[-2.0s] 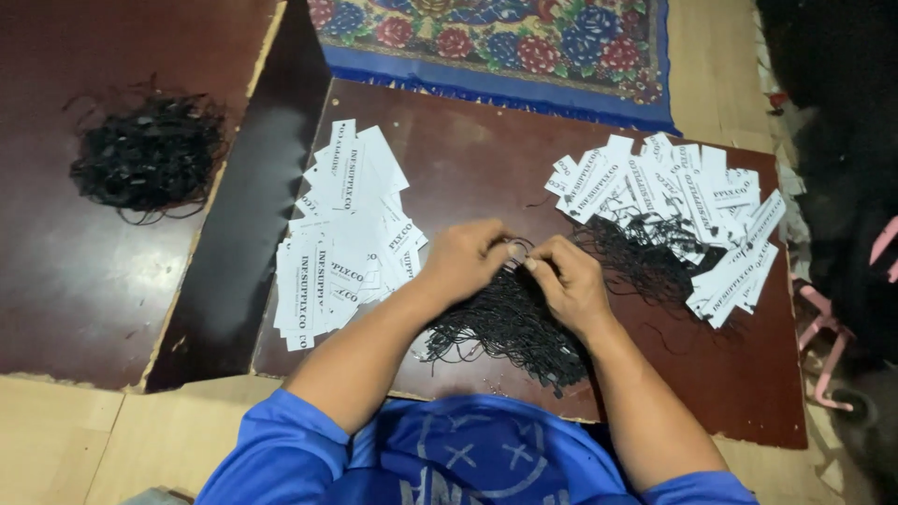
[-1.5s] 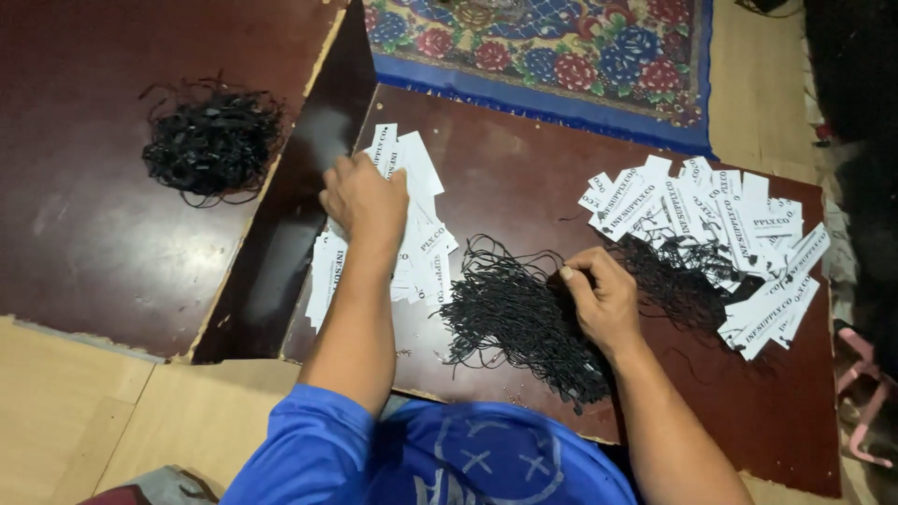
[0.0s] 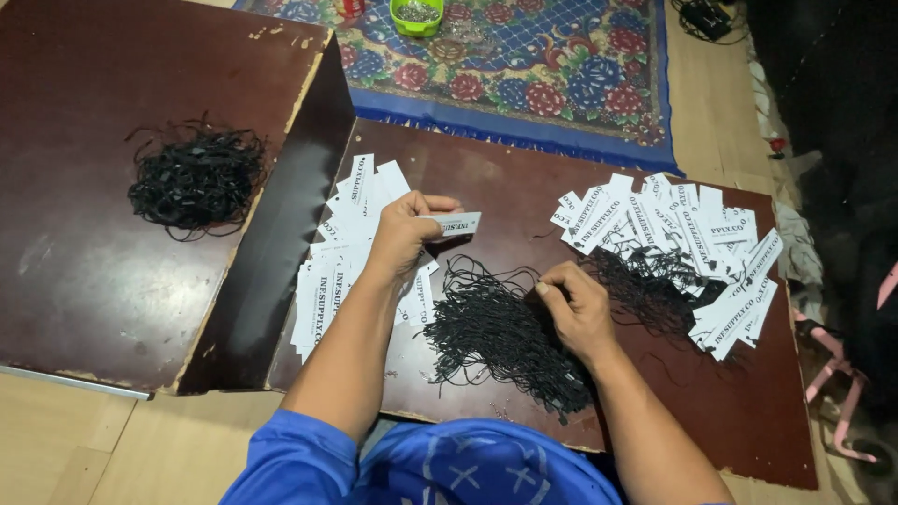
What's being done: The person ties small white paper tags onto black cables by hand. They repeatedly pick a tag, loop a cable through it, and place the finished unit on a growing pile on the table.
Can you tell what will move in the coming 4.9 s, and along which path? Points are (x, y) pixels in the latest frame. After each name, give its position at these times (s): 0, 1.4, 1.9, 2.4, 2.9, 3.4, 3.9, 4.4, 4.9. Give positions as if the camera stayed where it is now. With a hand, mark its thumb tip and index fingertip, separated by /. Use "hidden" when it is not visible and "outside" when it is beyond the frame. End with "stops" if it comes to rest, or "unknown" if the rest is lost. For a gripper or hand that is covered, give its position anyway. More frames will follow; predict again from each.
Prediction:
white paper tag: (452, 224) (521, 275) (524, 256) (510, 269) (522, 300) (524, 320) (516, 319) (514, 320) (533, 264)
black loop string: (532, 278) (549, 285) (546, 285) (530, 279) (545, 282) (535, 285) (532, 281) (533, 282) (529, 287)
left hand: (446, 234)/(432, 229) (507, 262)/(520, 254) (518, 256)/(522, 233) (513, 252)/(519, 233) (534, 283)/(547, 267) (527, 285)/(532, 286) (525, 282)/(525, 292) (526, 283)/(528, 289) (513, 261)/(518, 265)

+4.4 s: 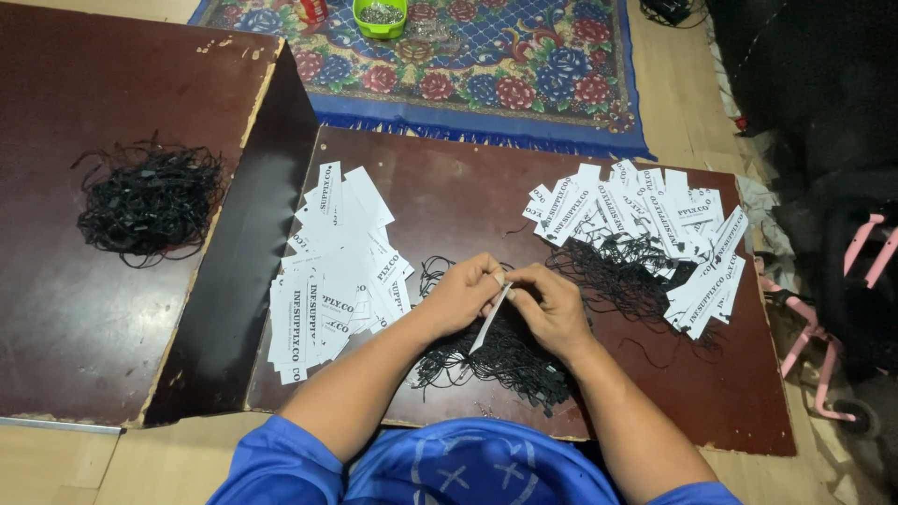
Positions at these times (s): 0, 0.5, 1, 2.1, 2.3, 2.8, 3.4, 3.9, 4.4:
white paper tag: (490, 317) (505, 260) (512, 245) (525, 236) (529, 234) (551, 226) (630, 204) (618, 205) hidden
black loop string: (507, 278) (503, 284) (500, 282) (508, 282) (506, 276) (509, 254) (602, 262) (602, 260) hidden
left hand: (500, 279)/(503, 285) (485, 258)/(491, 262) (470, 246)/(469, 248) (491, 273)/(489, 272) (479, 261)/(473, 267) (459, 246)/(459, 252) (462, 247)/(464, 235) stops
right hand: (510, 288)/(505, 278) (522, 279)/(523, 282) (528, 272)/(528, 277) (537, 265)/(537, 270) (540, 264)/(538, 269) (559, 255)/(556, 258) (624, 245)/(635, 235) (617, 241)/(614, 236) (515, 286)/(517, 285)

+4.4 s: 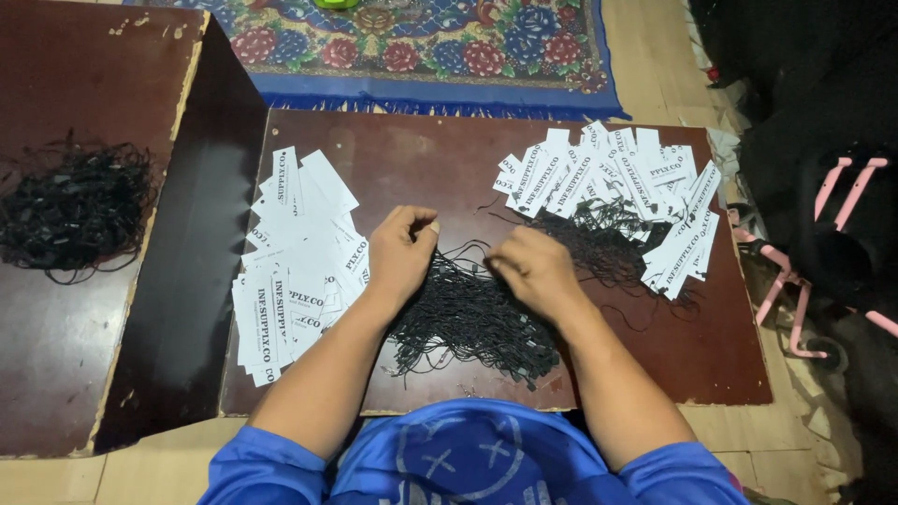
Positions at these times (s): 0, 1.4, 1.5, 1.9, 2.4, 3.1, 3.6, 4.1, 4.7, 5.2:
left hand: (434, 227)/(434, 218) (461, 252)/(459, 252) (453, 245)/(449, 248) (470, 258)/(469, 260) (460, 246)/(457, 246) (435, 228)/(432, 228) (453, 242)/(446, 245) (471, 262)/(465, 268) (317, 184)/(303, 176) (309, 190)/(270, 189)
right hand: (492, 261)/(493, 260) (510, 248)/(514, 248) (514, 247)/(516, 247) (475, 270)/(473, 251) (496, 249)/(494, 264) (508, 246)/(512, 259) (490, 256)/(493, 243) (477, 268)/(478, 268) (484, 258)/(485, 267) (483, 260)/(485, 268)

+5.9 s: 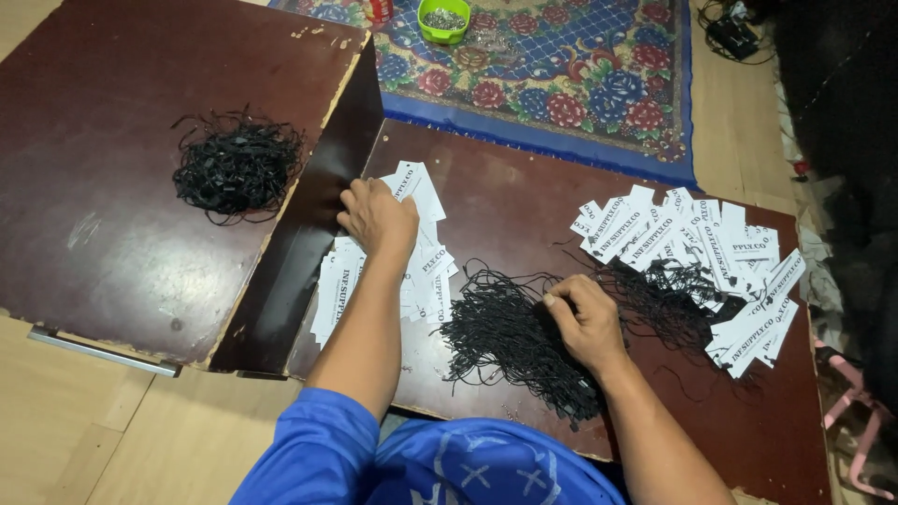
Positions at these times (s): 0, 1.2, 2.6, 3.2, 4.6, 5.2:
white paper tag: (406, 182) (400, 185) (388, 170) (452, 184) (516, 268) (540, 298)
black loop string: (540, 289) (540, 289) (542, 287) (545, 284) (542, 280) (561, 282)
left hand: (403, 201)/(373, 186) (405, 199)/(381, 192) (391, 183)/(375, 161) (436, 192)/(423, 189) (513, 246)/(527, 256) (551, 295)/(558, 274)
right hand: (548, 294)/(549, 302) (548, 292)/(549, 300) (549, 291)/(550, 300) (551, 290)/(552, 298) (554, 286)/(555, 293) (561, 281)/(565, 287)

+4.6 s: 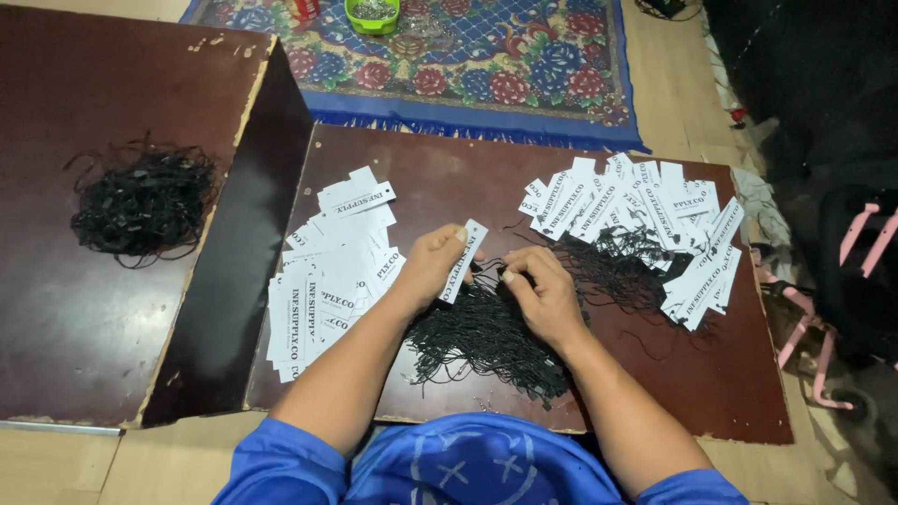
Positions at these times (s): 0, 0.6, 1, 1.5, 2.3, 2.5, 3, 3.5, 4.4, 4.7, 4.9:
white paper tag: (463, 261) (488, 288) (490, 295) (485, 310) (478, 308) (491, 267) (511, 237) (514, 232) (531, 221) (554, 211) (578, 201)
black loop string: (495, 267) (514, 265) (511, 266) (503, 266) (502, 272) (498, 284) (489, 265) (499, 275) (503, 262) (515, 261) (566, 259)
left hand: (461, 237)/(477, 245) (506, 280)/(511, 258) (496, 269)/(510, 263) (494, 272)/(495, 279) (493, 269)/(496, 277) (475, 258)/(481, 260) (457, 234)/(455, 239) (485, 265)/(481, 268) (474, 252)/(470, 261) (476, 251)/(474, 260) (482, 255)/(479, 262)
right hand: (507, 271)/(510, 278) (514, 265)/(518, 270) (511, 268)/(516, 274) (501, 283)/(507, 287) (503, 284)/(503, 279) (511, 277)/(513, 280) (521, 264)/(525, 266) (528, 261)/(528, 262) (537, 253)/(537, 257) (560, 247)/(558, 247) (580, 238)/(587, 232)

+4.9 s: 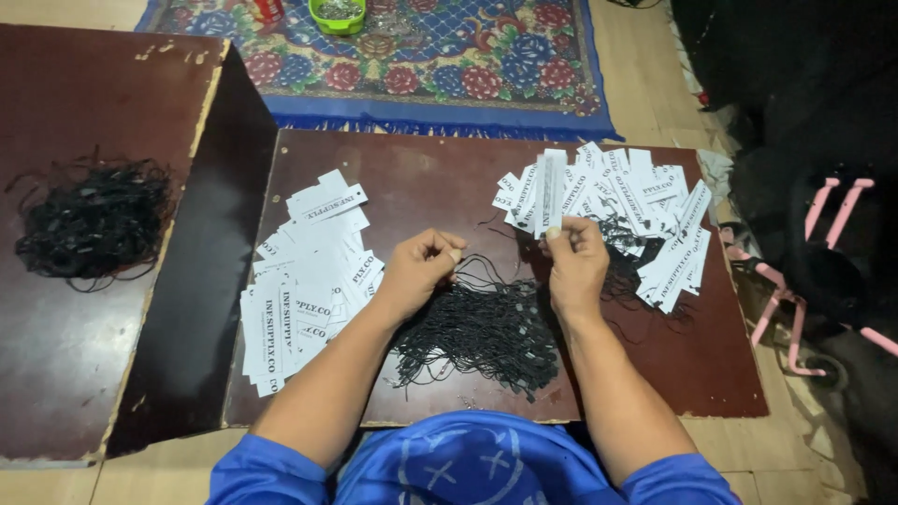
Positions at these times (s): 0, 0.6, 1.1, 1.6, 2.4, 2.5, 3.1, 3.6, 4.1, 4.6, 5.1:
white paper tag: (550, 194) (624, 180) hidden hidden hidden hidden hidden hidden hidden hidden hidden
black loop string: (542, 252) (607, 237) hidden hidden hidden hidden hidden hidden hidden hidden hidden
black loop string: hidden hidden hidden (474, 262) (485, 270) (481, 269) (489, 278) (477, 266) (477, 275) (475, 260) (477, 264)
left hand: (458, 254)/(455, 261) (427, 237)/(426, 239) (448, 253)/(447, 247) (447, 253)/(452, 247) (474, 286)/(479, 272) (465, 278)/(468, 275) (491, 305)/(496, 274) (440, 260)/(442, 260) (471, 274)/(472, 276) (443, 251)/(443, 252) (460, 273)/(472, 262)
right hand: (554, 230)/(560, 224) (623, 217)/(629, 209) (567, 232)/(566, 228) (493, 290)/(501, 288) (502, 283)/(498, 276) (505, 277)/(503, 280) (493, 278)/(489, 272) (524, 280)/(513, 279) (483, 290)/(477, 281) (509, 272)/(505, 275) (491, 279)/(489, 258)

